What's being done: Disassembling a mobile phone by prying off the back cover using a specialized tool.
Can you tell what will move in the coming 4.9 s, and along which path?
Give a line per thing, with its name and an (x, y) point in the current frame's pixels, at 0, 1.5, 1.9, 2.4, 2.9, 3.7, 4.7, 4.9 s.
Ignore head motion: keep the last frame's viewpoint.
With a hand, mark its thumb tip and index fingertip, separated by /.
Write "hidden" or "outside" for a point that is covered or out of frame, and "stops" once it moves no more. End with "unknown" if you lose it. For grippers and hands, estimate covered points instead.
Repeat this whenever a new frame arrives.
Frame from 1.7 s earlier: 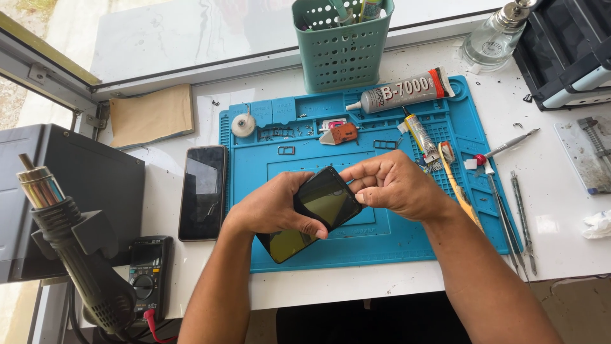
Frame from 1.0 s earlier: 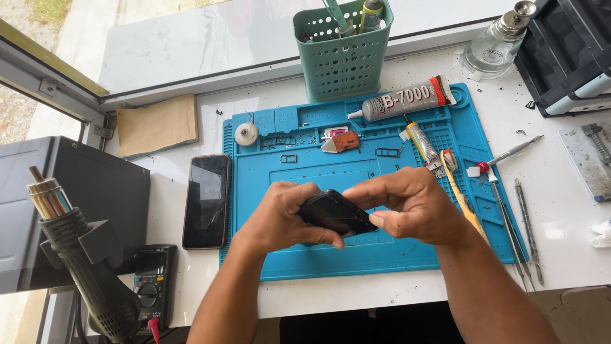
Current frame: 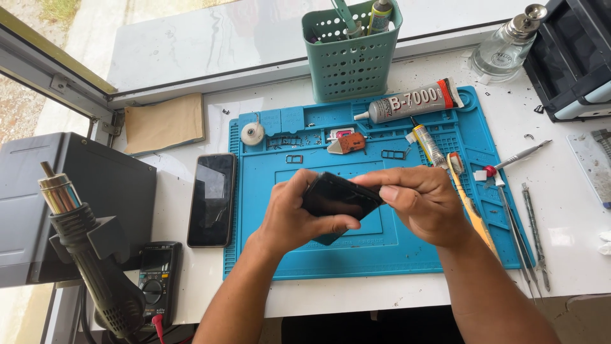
black smartphone: (339, 204) (294, 175) (296, 178) (293, 175) (286, 174) (289, 176) stops
metal tweezers: (517, 239) (517, 239) (517, 239) (514, 225) (511, 214) (511, 200) (479, 177) (498, 206)
left hand: (354, 225)/(326, 192) (271, 147)/(285, 146) (276, 150)/(288, 152) (270, 149)/(284, 148) (261, 147)/(276, 143) (265, 149)/(280, 143) stops
right hand: (385, 192)/(360, 182) (410, 251)/(402, 224) (467, 250)/(450, 228) (493, 239)/(495, 213) (517, 232)/(516, 223) (519, 211)/(518, 194) (493, 190)/(491, 164) (509, 179)/(498, 153)

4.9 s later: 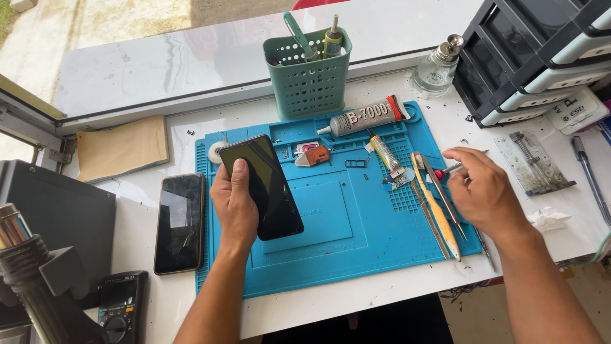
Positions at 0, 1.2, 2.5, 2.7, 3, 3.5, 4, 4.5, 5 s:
black smartphone: (264, 187) (280, 192) (285, 197) (292, 204) (295, 211) (303, 225) (307, 225) (301, 220) (294, 219)
flat metal opening tool with red and white label: hidden hidden (317, 32) (419, 59) (410, 129) (384, 161) (385, 170) (381, 172) (382, 183)
small screwdriver with red cap: (456, 166) (402, 114) hidden hidden (429, 147) stops
left hand: (239, 162)/(252, 161) (260, 161)/(277, 172) (268, 166)/(279, 167) (272, 170)/(284, 170) (281, 171)/(289, 182) (302, 179)/(303, 187) (312, 183)/(312, 189) (312, 186)/(311, 189) (319, 200)/(306, 195)
right hand: (453, 177)/(442, 155) (396, 124)/(394, 107) (341, 22)/(343, 11) (383, 62)/(393, 53) (378, 138)/(360, 133) (355, 168)/(336, 162) (353, 174)/(340, 169) (346, 178)/(337, 171) (342, 189)/(335, 181)

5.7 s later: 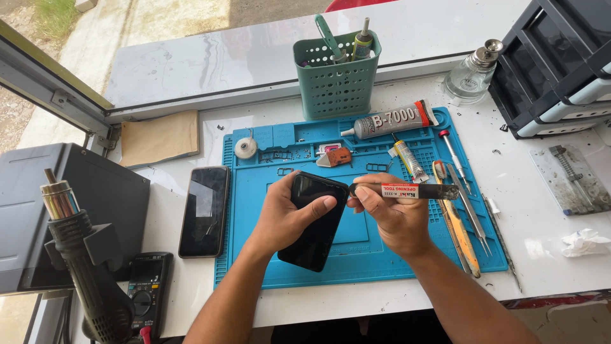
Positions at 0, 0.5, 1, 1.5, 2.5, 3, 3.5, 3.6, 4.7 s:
black smartphone: (314, 222) (332, 234) (330, 229) (325, 224) (324, 236) (320, 240) (322, 238) (323, 238) (337, 215)
flat metal opening tool with red and white label: (403, 191) (412, 186) (411, 184) (406, 183) (399, 177) (398, 172) (374, 194) (376, 192) (404, 177)
left hand: (338, 199)/(325, 195) (349, 188)/(341, 198) (348, 193)/(339, 195) (345, 193)/(336, 191) (344, 202)/(339, 195) (343, 210)/(336, 202) (346, 206)/(337, 202) (346, 206)/(337, 202) (365, 224)/(314, 168)
right hand: (359, 193)/(355, 183) (370, 185)/(365, 177) (367, 184)/(363, 178) (365, 182)/(361, 175) (357, 188)/(354, 181) (360, 188)/(357, 186) (351, 186)/(349, 185) (351, 186)/(350, 186) (362, 184)/(357, 180)

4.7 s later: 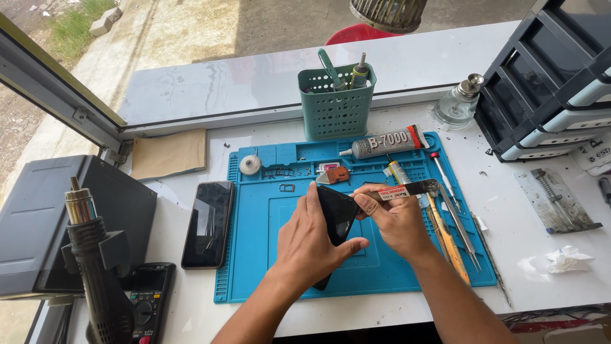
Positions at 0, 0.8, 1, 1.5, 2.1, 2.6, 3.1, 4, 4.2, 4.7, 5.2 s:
black smartphone: (335, 227) (326, 202) (326, 204) (327, 203) (332, 205) (333, 208) (334, 211) (334, 202) (338, 202) (340, 203) (339, 208)
flat metal opening tool with red and white label: (397, 192) (412, 189) (404, 194) (401, 199) (374, 217) (366, 214) (376, 201) (398, 191) (399, 188) (402, 187) (422, 185)
left hand: (362, 236)/(315, 183) (353, 217)/(325, 166) (353, 221)/(325, 169) (354, 218)/(328, 171) (356, 211)/(328, 173) (353, 214)/(330, 180) (352, 217)/(330, 185) (360, 221)/(332, 167) (362, 218)/(331, 168) (360, 222)/(336, 170) (362, 228)/(343, 175)
right hand: (359, 198)/(354, 194) (385, 188)/(365, 185) (378, 195)/(362, 190) (371, 198)/(357, 194) (356, 200)/(349, 191) (353, 203)/(350, 197) (355, 198)/(352, 198) (365, 194)/(358, 199) (367, 192)/(361, 198) (369, 195)/(363, 203) (384, 188)/(380, 191)

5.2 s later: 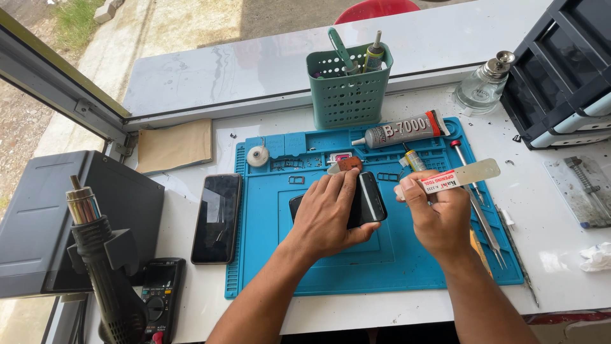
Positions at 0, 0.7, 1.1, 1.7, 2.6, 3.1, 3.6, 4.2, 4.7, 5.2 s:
black smartphone: (353, 204) (360, 210) (362, 211) (365, 211) (367, 211) (368, 212) (367, 217) (354, 219) stops
flat metal opening tool with red and white label: (445, 180) (437, 179) (438, 181) (422, 191) (436, 180) (431, 184) (398, 197) (433, 177) (436, 177) (400, 202)
left hand: (378, 225)/(357, 168) (386, 235)/(368, 177) (388, 237)/(369, 179) (388, 234)/(367, 181) (391, 234)/(364, 181) (390, 236)/(366, 183) (388, 241)/(371, 187) (379, 246)/(377, 188) (376, 245)/(378, 190) (368, 248)/(374, 199)
right hand: (403, 183)/(397, 186) (398, 183)/(394, 181) (399, 181)/(395, 181) (387, 183)/(388, 179) (395, 179)/(387, 174) (392, 180)/(389, 177) (383, 185)/(383, 182) (391, 184)/(387, 183) (394, 184)/(389, 184) (378, 195)/(375, 195)

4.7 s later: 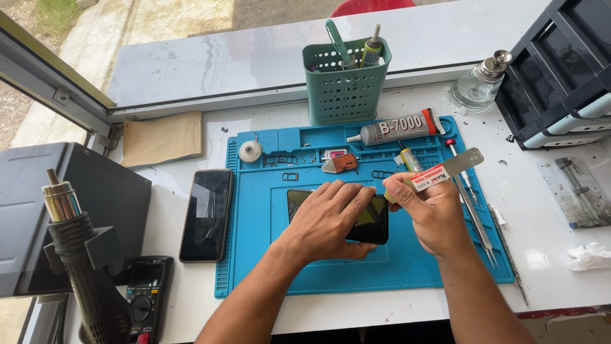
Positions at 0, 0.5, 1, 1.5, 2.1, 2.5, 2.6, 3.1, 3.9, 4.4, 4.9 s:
black smartphone: (351, 218) (347, 219) (347, 221) (344, 217) (356, 151) (310, 173) (309, 174) (311, 172) (312, 172) (311, 172) (318, 173)
flat metal opening tool with red and white label: (432, 176) (396, 200) (397, 194) (412, 189) (467, 184) (396, 213) (399, 209) (402, 197) (405, 196) (399, 202) (383, 205)
left hand: (370, 244)/(374, 189) (362, 247)/(370, 197) (359, 249)/(365, 196) (363, 244)/(366, 203) (341, 192)/(316, 150) (315, 165)/(311, 161) (314, 163)/(309, 162) (320, 164)/(313, 165) (320, 163)/(314, 163) (324, 164)/(314, 165) (324, 168)/(319, 164)
right hand: (391, 182)/(385, 182) (374, 193)/(371, 193) (371, 193)/(369, 195) (373, 192)/(371, 202) (413, 167)/(409, 160) (355, 196)/(352, 184) (352, 200)/(349, 188) (351, 201)/(347, 193) (369, 201)/(360, 189) (362, 200)/(356, 194) (359, 190)/(355, 183)

